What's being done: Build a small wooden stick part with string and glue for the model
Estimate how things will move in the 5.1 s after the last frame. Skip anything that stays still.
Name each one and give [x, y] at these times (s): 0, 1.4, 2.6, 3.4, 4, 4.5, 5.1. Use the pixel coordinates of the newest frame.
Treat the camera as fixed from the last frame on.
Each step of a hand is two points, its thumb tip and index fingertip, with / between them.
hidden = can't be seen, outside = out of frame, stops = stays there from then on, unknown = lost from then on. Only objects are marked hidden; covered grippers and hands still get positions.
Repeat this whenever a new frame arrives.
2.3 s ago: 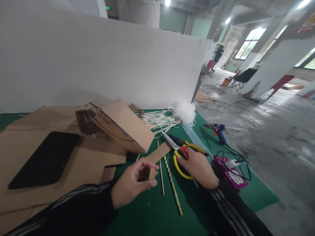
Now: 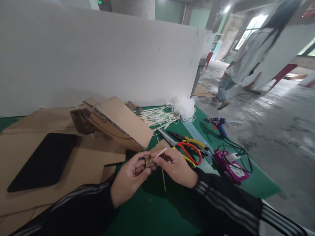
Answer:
small cardboard square: [150, 161] [149, 163] [150, 162] [160, 188] [161, 187] stops
short wooden stick: [160, 153] [158, 161] [163, 166] [170, 167] [170, 168] [166, 171] [151, 176]
left hand: [153, 168]/[151, 155] [152, 168]/[150, 156] [151, 169]/[149, 159] [159, 198]/[159, 185] [158, 190]/[159, 183] [154, 177]/[152, 176] [157, 179]/[154, 180]
right hand: [156, 158]/[152, 158] [155, 165]/[149, 161] [165, 174]/[161, 174] [172, 172]/[168, 173] [170, 173]/[166, 176] [162, 176]/[160, 171] [158, 177]/[156, 175]

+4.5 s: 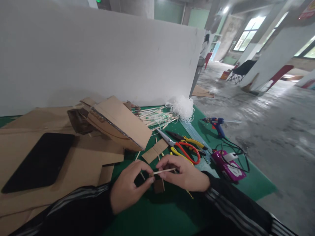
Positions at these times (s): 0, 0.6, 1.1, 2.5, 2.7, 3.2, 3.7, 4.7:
small cardboard square: [159, 186] [159, 186] [159, 186] [159, 186] [155, 180] stops
short wooden stick: [164, 171] [149, 176] [149, 167] [143, 172] stops
yellow patterned pencil: [188, 193] [188, 193] [188, 193] [181, 181] [196, 191] [186, 164] [180, 164] [180, 165]
left hand: [152, 177]/[151, 176] [155, 179]/[153, 180] [148, 169]/[147, 172] [155, 189]/[154, 182] [154, 190]/[156, 189] [152, 190]/[156, 187] [155, 192]/[158, 183] [156, 193]/[158, 184]
right hand: [160, 176]/[158, 171] [156, 177]/[154, 175] [167, 168]/[165, 163] [177, 172]/[170, 171] [178, 173]/[170, 173] [159, 160]/[160, 177] [152, 168]/[164, 176] [152, 169]/[164, 176]

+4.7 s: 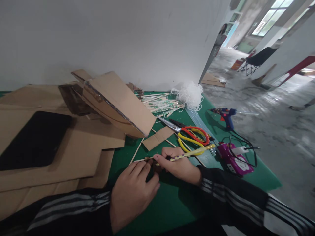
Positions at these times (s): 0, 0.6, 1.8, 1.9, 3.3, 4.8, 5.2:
yellow patterned pencil: [186, 155] [186, 155] [194, 156] [191, 153] [187, 157] stops
left hand: [158, 181]/[159, 172] [157, 182]/[159, 170] [157, 180]/[158, 173] [157, 181]/[158, 174] [154, 194]/[159, 173] stops
right hand: [155, 157]/[166, 165] [155, 155]/[165, 164] [162, 148]/[162, 163] [163, 146]/[162, 162] [157, 153]/[166, 165] stops

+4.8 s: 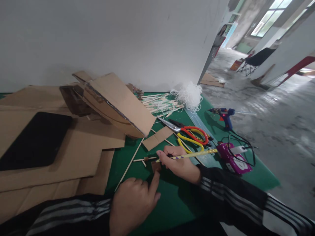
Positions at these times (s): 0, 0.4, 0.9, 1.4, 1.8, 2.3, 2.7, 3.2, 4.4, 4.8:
short wooden stick: [145, 160] [145, 160] [145, 160] [145, 160] [145, 160] [145, 160] [145, 160] [145, 160] [150, 153] [150, 152]
left hand: [154, 195]/[159, 173] [154, 194]/[159, 172] [154, 194]/[159, 172] [154, 194]/[159, 172] [154, 194]/[159, 172] [154, 194]/[158, 172] [154, 194]/[158, 173] [154, 194]/[158, 174] [157, 175]/[148, 164] [152, 170]/[150, 165]
right hand: [158, 152]/[167, 164] [157, 153]/[166, 164] [157, 153]/[165, 164] [156, 154]/[166, 165] [157, 154]/[165, 165] [156, 156]/[166, 165] [155, 156]/[165, 165] [155, 156]/[164, 166] [161, 147]/[163, 162] [155, 156]/[165, 166]

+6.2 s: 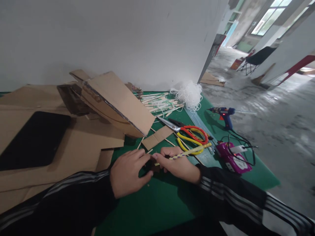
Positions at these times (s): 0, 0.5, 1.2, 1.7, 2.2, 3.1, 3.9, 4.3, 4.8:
yellow patterned pencil: [183, 154] [182, 153] [181, 152] [181, 151] [181, 151] [181, 152] [181, 152] [186, 148] [191, 155]
right hand: [154, 156]/[163, 165] [153, 156]/[162, 166] [153, 156]/[162, 166] [153, 156]/[162, 166] [153, 156]/[162, 167] [154, 157]/[163, 167] [154, 158]/[163, 168] [159, 147]/[164, 159] [163, 146]/[161, 163]

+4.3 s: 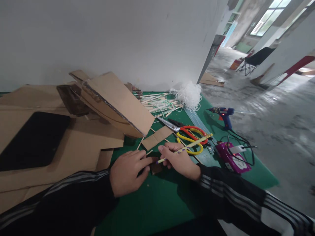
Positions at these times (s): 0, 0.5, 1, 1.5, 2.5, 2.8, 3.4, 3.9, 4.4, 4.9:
yellow patterned pencil: [185, 148] [190, 155] [185, 155] [183, 155] stops
left hand: [147, 166]/[154, 163] [152, 174]/[149, 167] [151, 173]/[149, 168] stops
right hand: [158, 147]/[164, 159] [162, 146]/[161, 163] [156, 153]/[163, 165] [156, 153]/[163, 165] [155, 154]/[162, 166] stops

